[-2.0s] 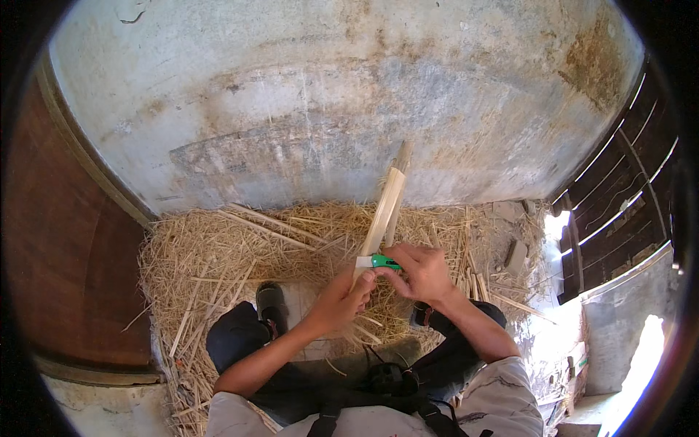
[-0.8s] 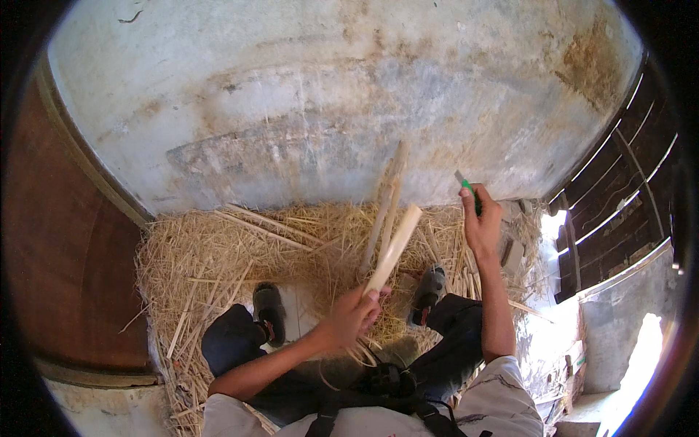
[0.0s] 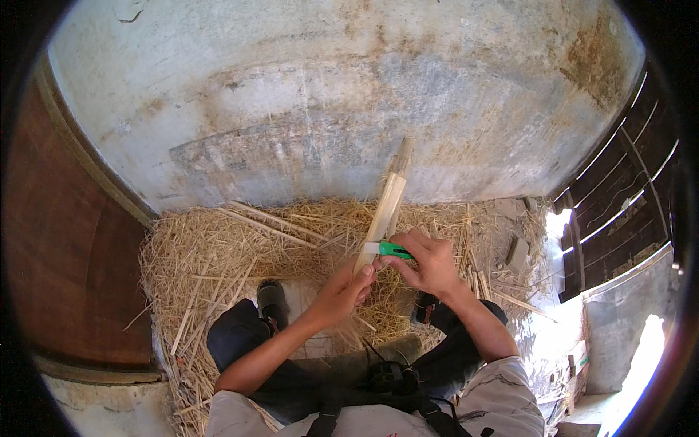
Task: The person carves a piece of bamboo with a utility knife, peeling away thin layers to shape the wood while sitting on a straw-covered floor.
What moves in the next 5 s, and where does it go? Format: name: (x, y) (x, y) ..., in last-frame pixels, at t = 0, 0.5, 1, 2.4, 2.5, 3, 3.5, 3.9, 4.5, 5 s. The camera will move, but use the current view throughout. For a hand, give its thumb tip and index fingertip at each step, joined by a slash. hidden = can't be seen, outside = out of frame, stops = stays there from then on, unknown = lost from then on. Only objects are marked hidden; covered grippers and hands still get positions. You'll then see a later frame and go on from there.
flat split bamboo slat: (376, 236) (374, 239) (372, 246) (381, 250) (385, 252) (383, 256) (383, 254) (380, 255) (375, 268) (374, 262)
green utility knife: (393, 250) (390, 249) (396, 237) (431, 205) (431, 207) (418, 214) (404, 245) (405, 240) (452, 206) (398, 244)
left hand: (367, 265)/(380, 266) (365, 264)/(372, 273) (364, 266)/(371, 279) (378, 266)/(396, 270) (387, 275)/(399, 273) (404, 256)/(396, 269) (400, 249)/(400, 269) (385, 245)/(387, 274) (380, 265)/(375, 290) (381, 257)/(378, 282)
right hand: (389, 259)/(393, 243) (382, 257)/(388, 243) (392, 244)/(397, 231) (416, 205)/(409, 207) (410, 209)/(406, 213) (410, 219)/(414, 206) (400, 254)/(404, 238) (400, 248)/(405, 233) (441, 207)/(448, 200) (389, 254)/(398, 240)

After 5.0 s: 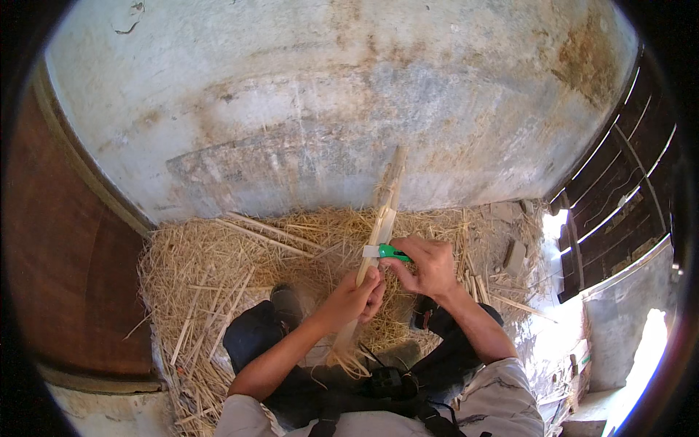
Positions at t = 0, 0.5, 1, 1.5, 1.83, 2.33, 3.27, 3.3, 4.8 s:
flat split bamboo slat: (368, 271) (368, 277) (368, 277) (371, 285) (374, 284) (377, 285) (374, 278) (374, 277) (362, 267)
green utility knife: (392, 252) (408, 229) (456, 200) (425, 233) (430, 228) (446, 222) (407, 249) (407, 249) (384, 263)
left hand: (374, 265)/(373, 290) (381, 270)/(373, 296) (379, 274)/(376, 293) (388, 276)/(382, 294) (390, 278)/(384, 296) (390, 282)/(385, 300) (376, 271)/(373, 298) (376, 271)/(372, 298) (373, 269)/(370, 269)
right hand: (383, 262)/(392, 248) (397, 237)/(401, 226) (441, 202)/(438, 197) (399, 237)/(407, 227) (406, 229)/(411, 225) (439, 203)/(429, 212) (397, 258)/(407, 244) (397, 258)/(407, 244) (380, 273)/(387, 259)

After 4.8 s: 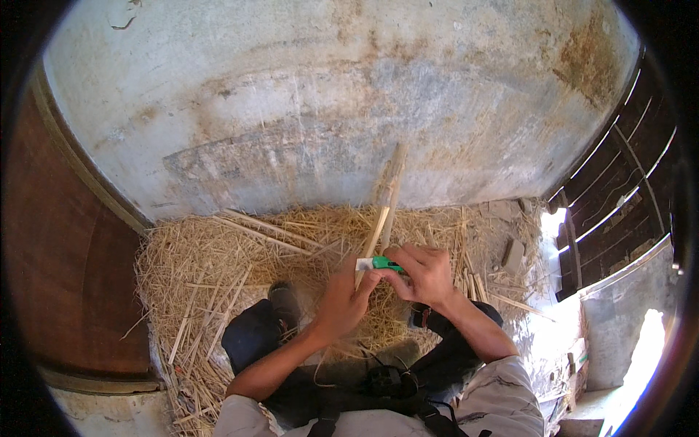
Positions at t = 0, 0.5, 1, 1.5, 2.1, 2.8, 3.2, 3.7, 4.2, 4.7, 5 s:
flat split bamboo slat: (363, 267) (375, 293) (374, 279) (371, 282) (394, 319) (394, 317) (393, 318) (395, 320) (397, 325) (383, 341) (367, 326)
green utility knife: (386, 263) (450, 203) (423, 230) (454, 234) (402, 351) (397, 356) (399, 352) (404, 354) (413, 345) (510, 244) (447, 297)
left hand: (374, 269)/(371, 268) (393, 296)/(377, 293) (386, 281)/(373, 278) (364, 322)/(354, 305) (376, 371)/(353, 331) (381, 371)/(359, 333) (378, 370)/(360, 335) (374, 370)/(364, 340) (380, 374)/(368, 340) (364, 381)/(356, 357) (351, 370)/(353, 347)
right hand: (381, 273)/(388, 259) (439, 202)/(446, 196) (399, 241)/(396, 230) (455, 228)/(435, 223) (386, 362)/(401, 340) (384, 367)/(395, 349) (387, 363)/(399, 342) (391, 361)/(407, 344) (399, 353)/(418, 336) (504, 242)/(504, 237) (433, 305)/(442, 289)

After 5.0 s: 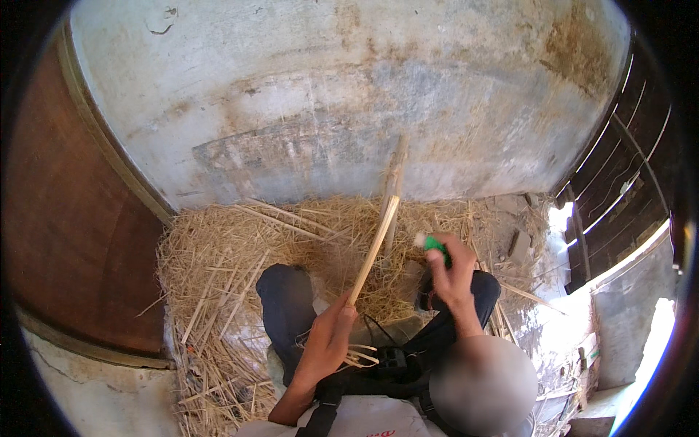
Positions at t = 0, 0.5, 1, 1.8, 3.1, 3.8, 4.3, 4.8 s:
flat split bamboo slat: (365, 271) (377, 259) (377, 258) (372, 279) (372, 269) (372, 260) (387, 291) (391, 272)
green utility knife: (435, 245) (380, 297) (386, 286) (418, 240) (378, 296) (379, 300) (445, 226) (416, 262)
left hand: (349, 308)/(353, 294) (364, 305)/(367, 300) (364, 305)/(358, 285) (362, 316)/(359, 299) (378, 308)/(366, 292) (370, 301)/(363, 291) (386, 329)/(370, 317) (378, 307)/(377, 292)
right hand: (422, 250)/(431, 239) (371, 307)/(381, 287) (376, 297)/(388, 278) (404, 245)/(416, 232) (373, 307)/(378, 287) (371, 308)/(378, 290) (432, 228)/(440, 222) (393, 270)/(394, 257)

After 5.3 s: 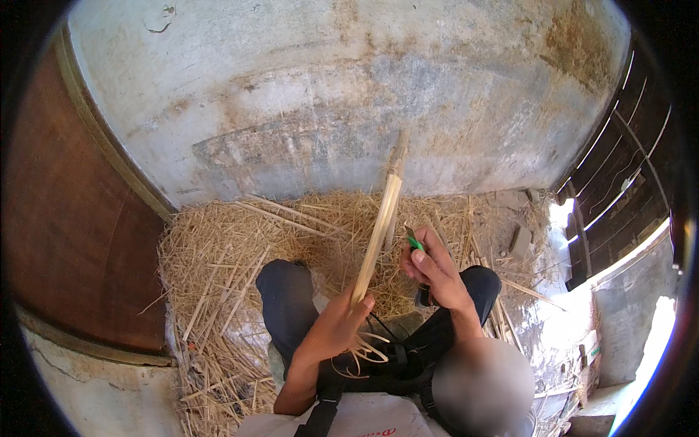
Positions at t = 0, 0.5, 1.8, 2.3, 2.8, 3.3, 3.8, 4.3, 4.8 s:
flat split bamboo slat: (371, 256) (368, 253) (380, 251) (373, 256) (373, 249) (380, 268) (379, 270) (370, 284) (370, 288)
green utility knife: (416, 246) (405, 248) (399, 265) (414, 258) (381, 287) (422, 235) (430, 224) (410, 251) (396, 279)
left hand: (372, 302)/(372, 285) (362, 295)/(365, 280) (370, 297)/(364, 273) (372, 302)/(358, 274) (370, 296)/(360, 273) (371, 308)/(365, 288) (373, 310)/(365, 290) (371, 287)/(369, 292) (372, 293)/(367, 297)
right hand: (414, 249)/(401, 250) (408, 248)/(400, 260) (392, 270)/(404, 256) (402, 264)/(410, 251) (372, 296)/(381, 277) (410, 241)/(419, 228) (418, 224)/(427, 216) (397, 259)/(408, 245) (383, 292)/(397, 270)

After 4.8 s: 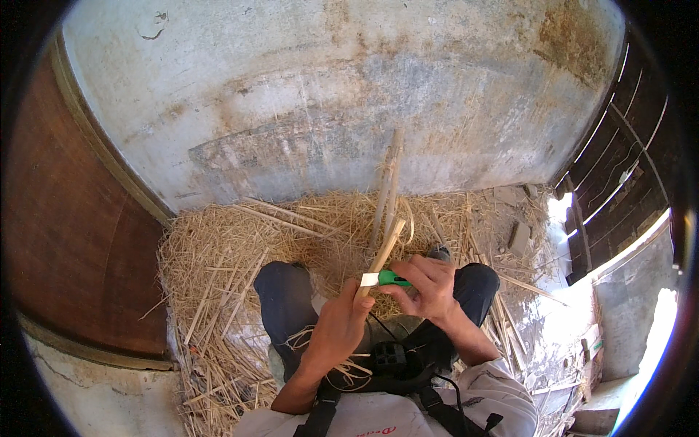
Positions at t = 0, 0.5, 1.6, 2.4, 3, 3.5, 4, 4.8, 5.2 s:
flat split bamboo slat: (366, 287) (361, 286) (361, 283) (347, 277) (373, 263) (371, 245) (372, 238) (365, 241) (364, 290)
green utility knife: (391, 279) (395, 265) (381, 281) (408, 246) (431, 234) (387, 277) (385, 276) (388, 266) (474, 186)
left hand: (368, 292)/(363, 297) (366, 294)/(357, 302) (362, 294)/(365, 303) (338, 275)/(360, 290) (370, 291)/(366, 275) (364, 291)/(358, 282) (362, 288)/(347, 284) (359, 293)/(345, 294) (363, 319)/(348, 318)
right hand: (379, 291)/(392, 269) (385, 275)/(397, 258) (371, 291)/(383, 270) (399, 253)/(403, 234) (397, 238)/(399, 239) (379, 289)/(387, 268) (377, 286)/(387, 265) (381, 275)/(390, 257) (465, 190)/(467, 186)

